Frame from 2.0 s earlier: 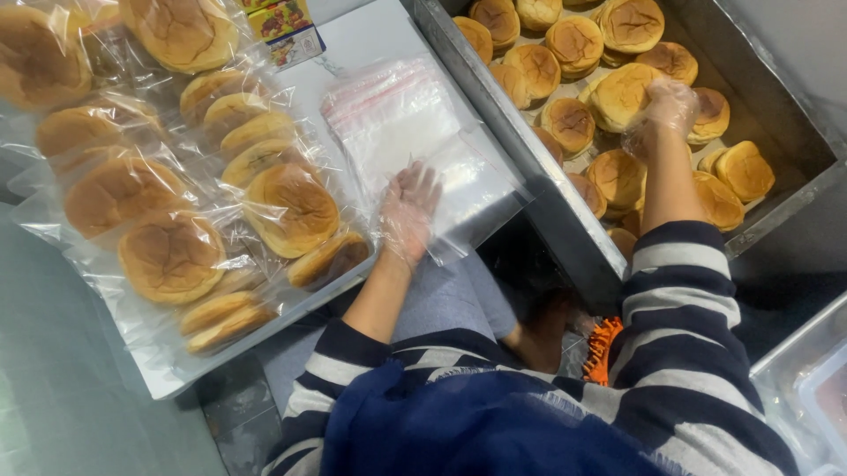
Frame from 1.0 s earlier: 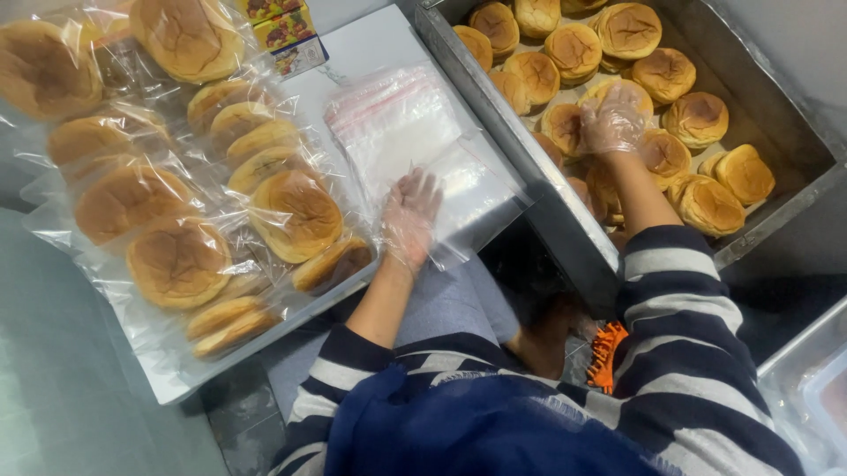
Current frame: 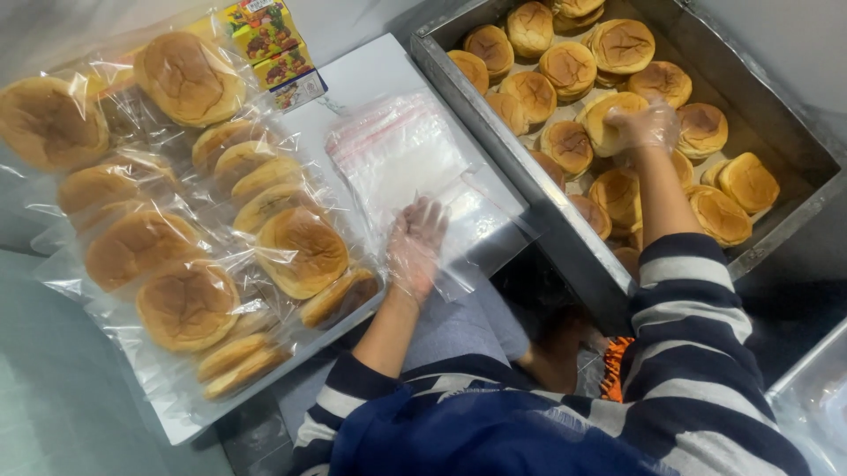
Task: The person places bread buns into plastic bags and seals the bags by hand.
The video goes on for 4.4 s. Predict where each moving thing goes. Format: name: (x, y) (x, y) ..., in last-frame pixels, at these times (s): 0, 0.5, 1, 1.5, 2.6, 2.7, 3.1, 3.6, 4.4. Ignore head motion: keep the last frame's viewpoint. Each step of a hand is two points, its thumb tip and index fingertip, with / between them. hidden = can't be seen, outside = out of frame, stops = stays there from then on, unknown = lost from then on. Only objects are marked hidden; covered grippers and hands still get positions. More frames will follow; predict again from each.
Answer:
round golden bread bun: (615, 122) (638, 104) (588, 100) (526, 167) (456, 187) (452, 186) (435, 175) (473, 175) (455, 185)
clear plastic bag: (470, 231) (471, 231) (472, 214) (473, 208) (461, 192) (457, 190) (447, 175) (477, 172) (458, 170)
left hand: (394, 214)/(412, 208) (399, 212)/(417, 206) (397, 202)/(418, 195) (404, 187)/(423, 174) (430, 187)/(432, 191) (425, 187)/(426, 192) (412, 176)/(414, 174) (415, 174)/(430, 158) (422, 166)/(436, 158)
right hand: (599, 123)/(638, 103) (646, 98)/(655, 90) (613, 80)/(610, 85) (534, 141)/(529, 129) (527, 157)/(525, 168) (519, 183)/(518, 177) (525, 150)/(518, 137) (517, 142)/(522, 135) (514, 149)/(520, 129)

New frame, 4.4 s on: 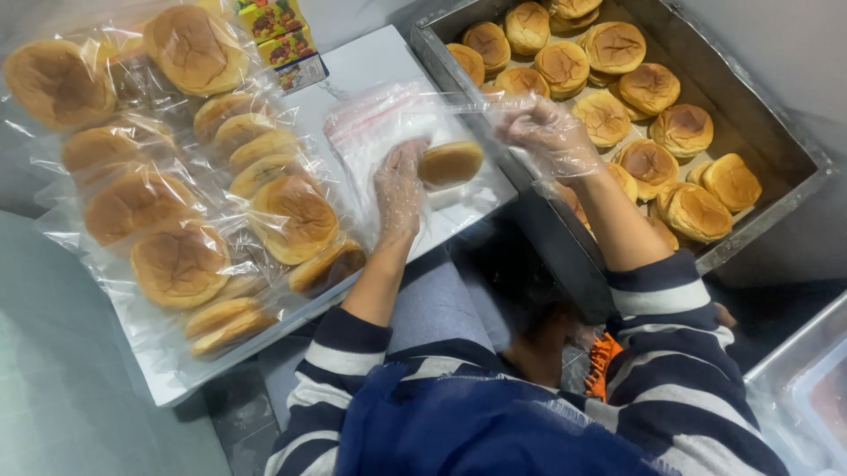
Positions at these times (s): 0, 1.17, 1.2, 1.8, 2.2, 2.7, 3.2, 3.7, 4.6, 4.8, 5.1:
round golden bread bun: (449, 164) (439, 169) (439, 169) (436, 162) (446, 169) (457, 173) (456, 179) (443, 139) (211, 85) (205, 88) (205, 93)
clear plastic bag: (453, 149) (443, 157) (443, 157) (439, 153) (449, 165) (458, 173) (456, 179) (443, 139) (212, 86) (205, 88) (206, 92)
left hand: (417, 142)/(431, 136) (400, 142)/(407, 148) (400, 142)/(408, 148) (397, 140)/(404, 151) (402, 140)/(404, 162) (409, 153)/(407, 151) (416, 178)/(403, 155) (107, 336)/(101, 316) (84, 332)/(97, 315) (85, 331)/(102, 316) (92, 329)/(109, 315)
right hand: (507, 132)/(513, 113) (492, 132)/(492, 127) (491, 132)/(491, 126) (490, 138)/(484, 125) (499, 132)/(504, 130) (497, 121)/(494, 124) (490, 130)/(494, 122) (481, 90)/(484, 81) (248, 24)/(251, 21) (247, 29)/(253, 39) (243, 29)/(264, 49)

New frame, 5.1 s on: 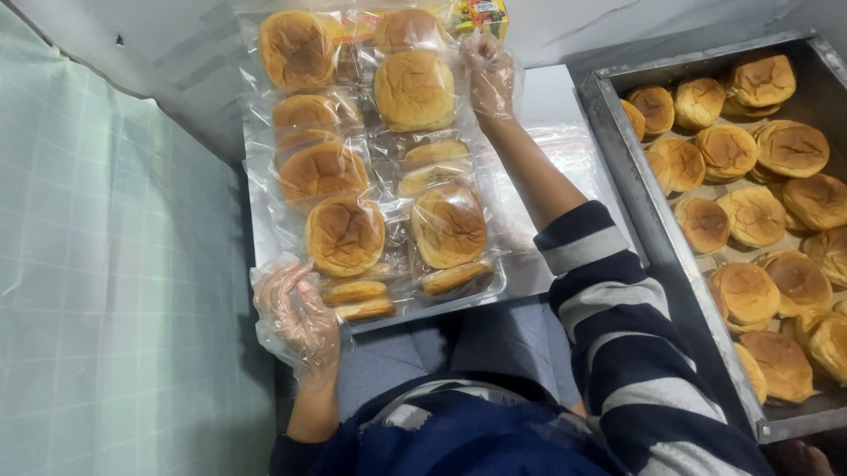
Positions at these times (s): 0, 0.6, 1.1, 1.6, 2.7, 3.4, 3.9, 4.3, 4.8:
clear plastic bag: hidden hidden hidden (545, 197) (545, 197) (561, 190) (644, 167) (640, 137) (557, 182)
left hand: (295, 281)/(305, 271) (296, 282)/(305, 271) (297, 286)/(305, 275) (311, 286)/(316, 276) (335, 302)/(320, 288) (563, 266)/(559, 224) (559, 252)/(541, 213) (562, 254)/(531, 210) (558, 259)/(556, 218)
right hand: (464, 41)/(472, 63) (468, 39)/(470, 55) (553, 45)/(544, 51) (699, 156)/(681, 166) (601, 191)/(602, 164) (615, 189)/(615, 188) (683, 144)/(694, 153) (690, 121)/(703, 123) (612, 135)/(608, 139)

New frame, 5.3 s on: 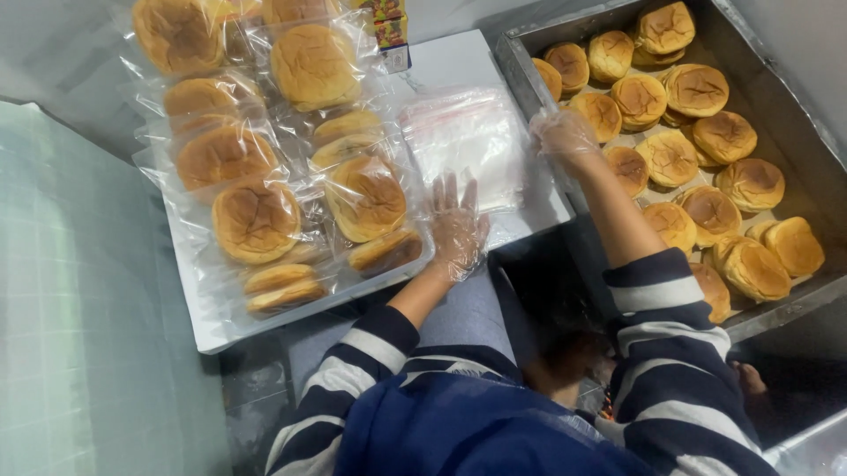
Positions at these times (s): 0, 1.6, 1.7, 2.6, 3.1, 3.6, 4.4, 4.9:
clear plastic bag: (487, 148) (520, 89) (535, 72) (469, 148) (467, 148) (462, 148) (475, 149) (462, 151)
left hand: (486, 215)/(472, 181) (488, 216)/(472, 180) (489, 213)/(468, 176) (465, 199)/(426, 176) (456, 201)/(430, 181) (458, 198)/(434, 180) (457, 202)/(437, 188) (456, 203)/(426, 175)
right hand: (536, 129)/(534, 133) (577, 90)/(588, 49) (578, 59)/(608, 16) (501, 141)/(520, 114) (508, 125)/(510, 101) (495, 150)/(502, 135) (520, 153)/(523, 141) (499, 145)/(506, 118)

